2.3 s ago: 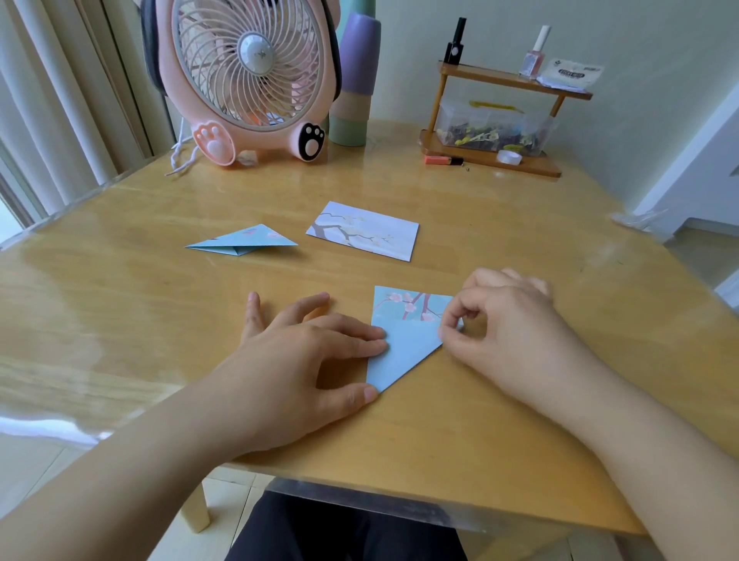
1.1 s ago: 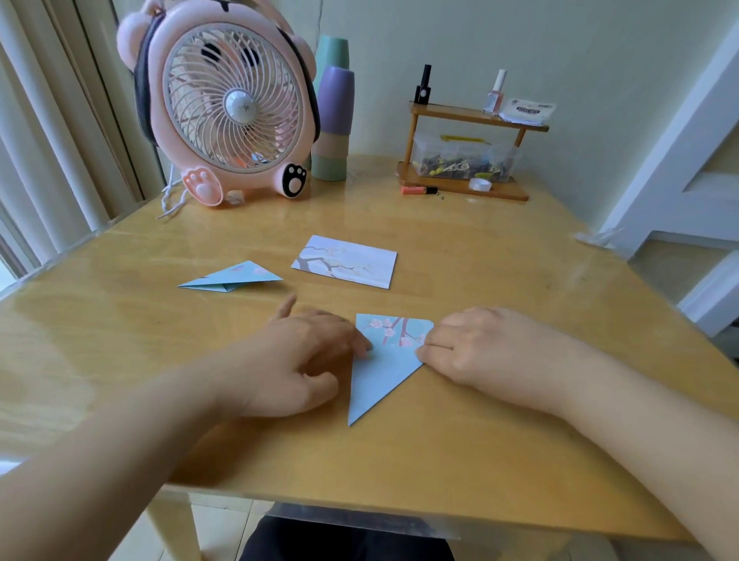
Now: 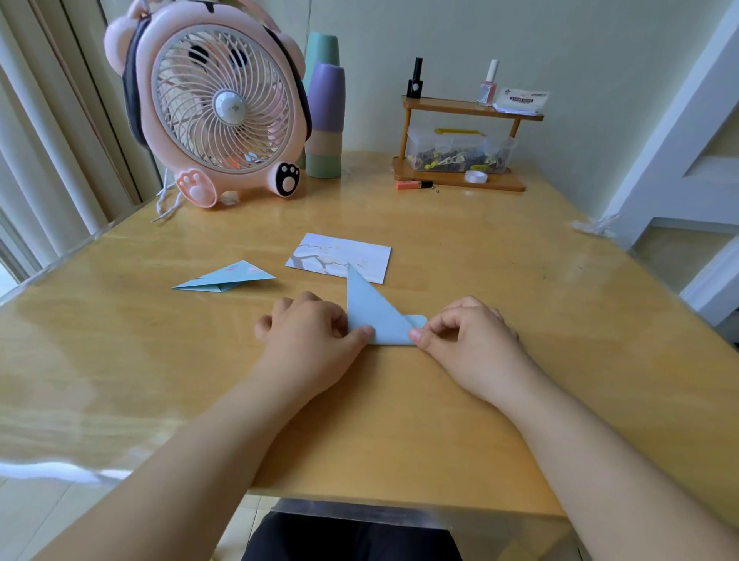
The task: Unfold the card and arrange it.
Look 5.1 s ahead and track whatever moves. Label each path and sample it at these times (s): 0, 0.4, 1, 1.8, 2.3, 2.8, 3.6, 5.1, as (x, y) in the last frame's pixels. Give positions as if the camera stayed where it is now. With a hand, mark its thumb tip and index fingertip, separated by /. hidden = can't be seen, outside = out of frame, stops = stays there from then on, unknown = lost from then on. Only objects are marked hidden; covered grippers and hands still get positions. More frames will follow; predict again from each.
light blue cherry blossom card: (376, 318) (379, 325) (397, 330) (387, 328) (380, 322) (381, 328) (373, 322) (368, 366)
left hand: (368, 317)/(344, 336) (367, 316)/(345, 311) (391, 325)/(387, 316) (372, 318)/(389, 311) (370, 325)/(377, 303) (348, 320)/(375, 298) (363, 329)/(374, 302) (341, 429)/(361, 414)
right hand: (405, 327)/(418, 341) (407, 328)/(429, 347) (470, 344)/(420, 341) (428, 350)/(385, 336) (413, 357)/(371, 345) (450, 344)/(421, 352) (376, 336)/(387, 346) (390, 414)/(388, 413)

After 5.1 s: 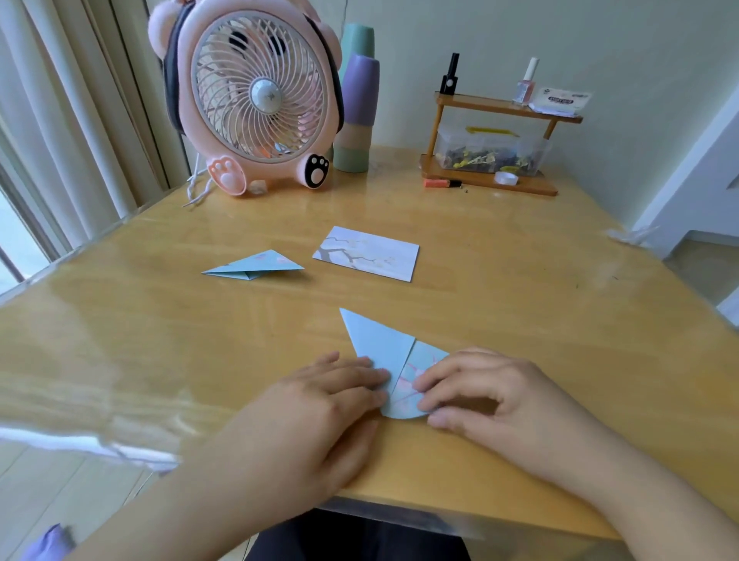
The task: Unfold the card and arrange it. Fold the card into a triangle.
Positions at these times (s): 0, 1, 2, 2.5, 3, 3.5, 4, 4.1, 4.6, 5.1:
light blue cherry blossom card: (398, 364) (390, 362) (391, 361) (389, 361) (389, 359) (388, 359) (391, 358) (391, 357) (388, 359) (435, 287)
left hand: (369, 427)/(387, 413) (398, 467)/(385, 426) (398, 466)/(387, 429) (395, 461)/(378, 425) (381, 451)/(370, 406) (394, 440)/(385, 406) (406, 460)/(377, 406) (411, 461)/(374, 407) (362, 400)/(359, 381) (431, 379)/(441, 346)
right hand: (420, 415)/(417, 414) (405, 381)/(420, 390) (400, 381)/(417, 389) (400, 387)/(417, 394) (401, 390)/(417, 393) (399, 385)/(415, 393) (401, 379)/(418, 392) (401, 379)/(418, 391) (406, 379)/(428, 386) (464, 362)/(467, 363)

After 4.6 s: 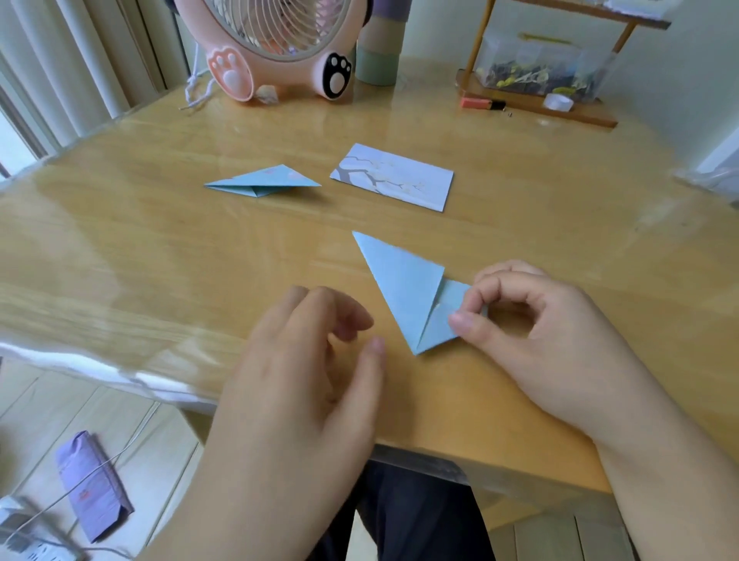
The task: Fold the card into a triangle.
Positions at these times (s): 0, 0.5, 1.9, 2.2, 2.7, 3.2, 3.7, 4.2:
light blue cherry blossom card: (418, 295) (521, 183) (484, 77) (477, 81) (467, 95) (451, 112) (444, 128) (434, 122)
left hand: (389, 338)/(386, 316) (496, 313)/(519, 269) (445, 177)/(456, 180) (444, 178)/(453, 190) (438, 184)/(442, 198) (450, 183)/(449, 209) (449, 196)/(451, 210) (439, 187)/(451, 203)
right hand: (438, 318)/(465, 328) (557, 290)/(551, 294) (492, 141)/(493, 157) (484, 150)/(487, 163) (471, 154)/(485, 165) (475, 159)/(479, 166) (454, 172)/(475, 181) (440, 183)/(445, 203)

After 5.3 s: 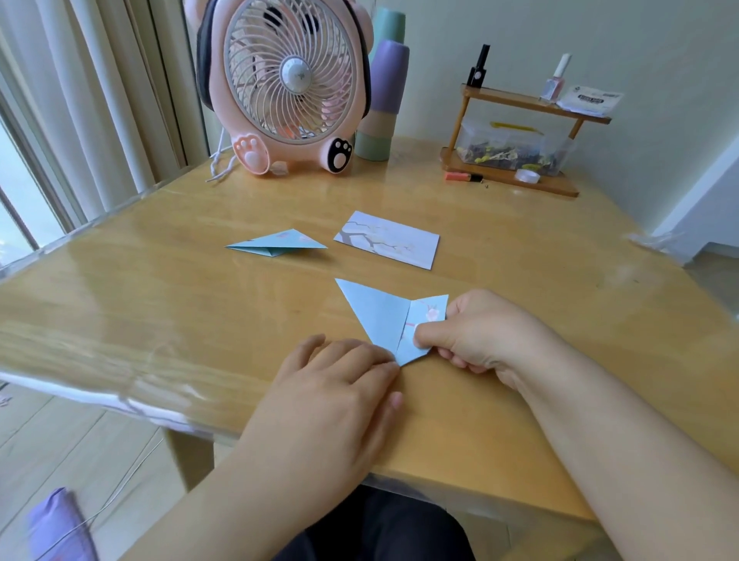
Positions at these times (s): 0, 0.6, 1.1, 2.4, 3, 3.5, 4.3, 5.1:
light blue cherry blossom card: (396, 320) (390, 318) (396, 322) (428, 350) (428, 355) (439, 351) (441, 355) (425, 304)
left hand: (396, 390)/(392, 385) (389, 389)/(390, 378) (388, 394)/(391, 383) (375, 393)/(386, 386) (367, 387)/(369, 395) (385, 393)/(386, 397) (390, 385)/(385, 402) (385, 305)/(388, 319)
right hand: (413, 341)/(436, 347) (393, 356)/(402, 368) (427, 343)/(438, 355) (409, 361)/(429, 324) (434, 362)/(442, 333) (429, 357)/(436, 329) (461, 369)/(474, 374) (428, 297)/(429, 290)

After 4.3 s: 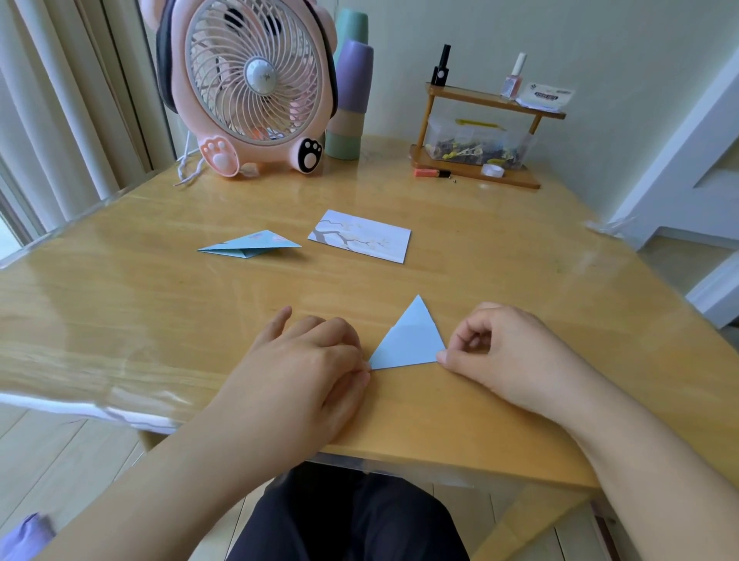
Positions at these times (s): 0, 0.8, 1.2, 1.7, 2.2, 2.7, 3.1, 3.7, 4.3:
light blue cherry blossom card: (411, 340) (394, 295) (356, 306) (366, 312) (372, 305) (286, 233) (274, 254) (285, 237) (257, 239)
lavender card with branch print and teal back: (360, 236) (360, 236) (360, 236) (360, 236) (360, 236) (360, 236) (351, 234) (353, 256) (404, 315)
left hand: (366, 372)/(363, 390) (358, 298)/(362, 311) (352, 323)/(354, 315) (349, 333)/(358, 314) (350, 330)/(354, 302) (262, 243)/(264, 221) (242, 242)/(268, 235) (285, 263)/(297, 227) (334, 330)/(352, 336)
right hand: (433, 354)/(446, 358) (399, 289)/(400, 282) (358, 325)/(362, 320) (392, 321)/(396, 326) (413, 275)/(407, 283) (319, 249)/(328, 236) (349, 255)/(359, 226) (369, 249)/(351, 231) (436, 335)/(409, 315)

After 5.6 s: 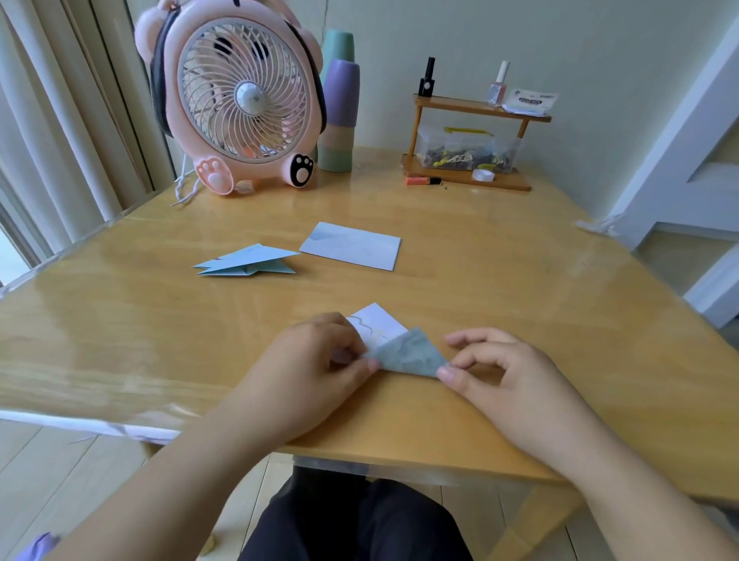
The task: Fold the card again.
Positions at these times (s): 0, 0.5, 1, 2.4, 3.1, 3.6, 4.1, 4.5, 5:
lavender card with branch print and teal back: (393, 342) (392, 321) (368, 277) (388, 263) (388, 265) (385, 268) stops
left hand: (377, 354)/(364, 368) (372, 325)/(362, 344) (398, 255)/(392, 240) (387, 246)/(395, 231) (400, 247)/(397, 227) (388, 245)/(395, 221) (391, 244)/(392, 220) (404, 249)/(392, 222) (387, 241)/(389, 231)
right hand: (434, 374)/(442, 388) (418, 317)/(419, 326) (401, 259)/(415, 246) (435, 224)/(422, 238) (445, 220)/(437, 233) (427, 224)/(422, 244) (425, 237)/(427, 252) (428, 238)/(426, 252) (420, 241)/(426, 254)

